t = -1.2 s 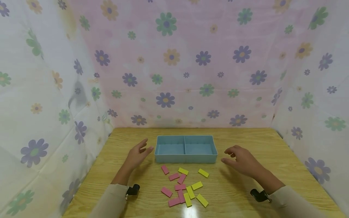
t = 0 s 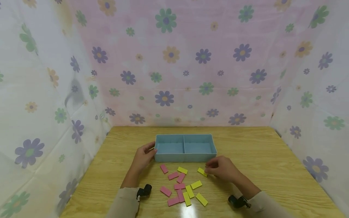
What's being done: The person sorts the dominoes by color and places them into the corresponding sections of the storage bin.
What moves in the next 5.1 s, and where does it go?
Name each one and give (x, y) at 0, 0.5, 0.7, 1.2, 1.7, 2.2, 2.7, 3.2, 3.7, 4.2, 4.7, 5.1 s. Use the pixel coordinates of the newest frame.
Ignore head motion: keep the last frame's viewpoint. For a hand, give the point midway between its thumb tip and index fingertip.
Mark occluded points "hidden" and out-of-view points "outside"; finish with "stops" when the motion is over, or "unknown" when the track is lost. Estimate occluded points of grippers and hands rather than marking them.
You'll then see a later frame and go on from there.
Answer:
yellow domino: (202, 172) (202, 171) (202, 171) (201, 171) (201, 172) (201, 172) (198, 168) (193, 157) (189, 149) (183, 143) (177, 141) (172, 140)
right hand: (208, 169) (206, 171) (205, 173) (204, 173) (204, 174) (204, 171) (201, 166) (197, 155) (192, 147) (186, 141) (180, 140) (176, 139)

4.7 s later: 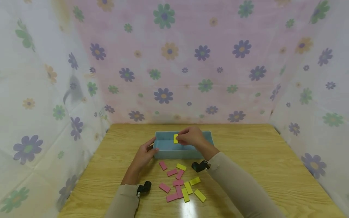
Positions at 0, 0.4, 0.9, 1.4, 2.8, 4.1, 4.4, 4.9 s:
yellow domino: (176, 139) (171, 138) (166, 138) (163, 142) (158, 147) stops
right hand: (179, 137) (175, 136) (170, 137) (167, 142) (165, 140) (163, 138) (164, 138) (172, 139)

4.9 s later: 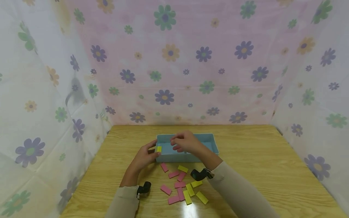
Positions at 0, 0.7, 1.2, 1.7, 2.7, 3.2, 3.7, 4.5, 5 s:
yellow domino: (196, 183) (196, 183) (196, 183) (196, 183) (196, 184) (195, 185) (197, 182) (200, 178) (200, 177)
right hand: (173, 141) (189, 153) (198, 161) (199, 168) (199, 182) (199, 183) (201, 181) stops

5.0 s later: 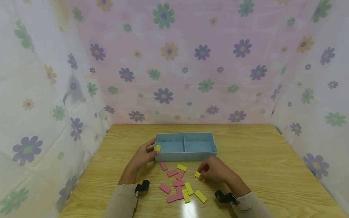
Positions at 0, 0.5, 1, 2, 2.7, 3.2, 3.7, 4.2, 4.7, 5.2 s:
yellow domino: (198, 176) (199, 173) (195, 165) (190, 147) (184, 141) (180, 138) (174, 139) (172, 141) (169, 144) (165, 147)
right hand: (202, 177) (201, 174) (198, 165) (193, 145) (187, 139) (183, 136) (177, 139) (176, 141) (174, 144) (171, 147)

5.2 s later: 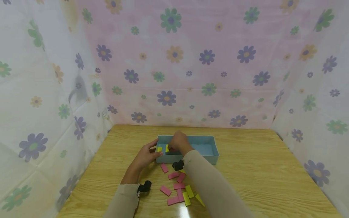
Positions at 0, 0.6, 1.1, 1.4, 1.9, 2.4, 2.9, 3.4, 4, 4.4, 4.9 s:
right hand: (173, 149) (172, 150) (172, 139) (170, 138) (168, 138) (168, 138) (165, 138) (174, 145) (186, 155) (189, 162) (186, 169)

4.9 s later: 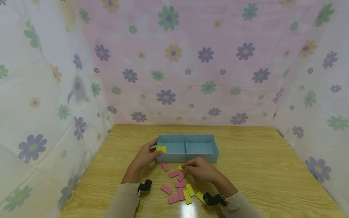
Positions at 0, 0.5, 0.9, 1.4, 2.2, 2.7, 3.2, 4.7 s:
yellow domino: (183, 169) (188, 169) (193, 170) stops
right hand: (186, 168) (191, 168) (195, 166) (197, 170) (198, 174) (197, 174) (197, 174) (197, 170)

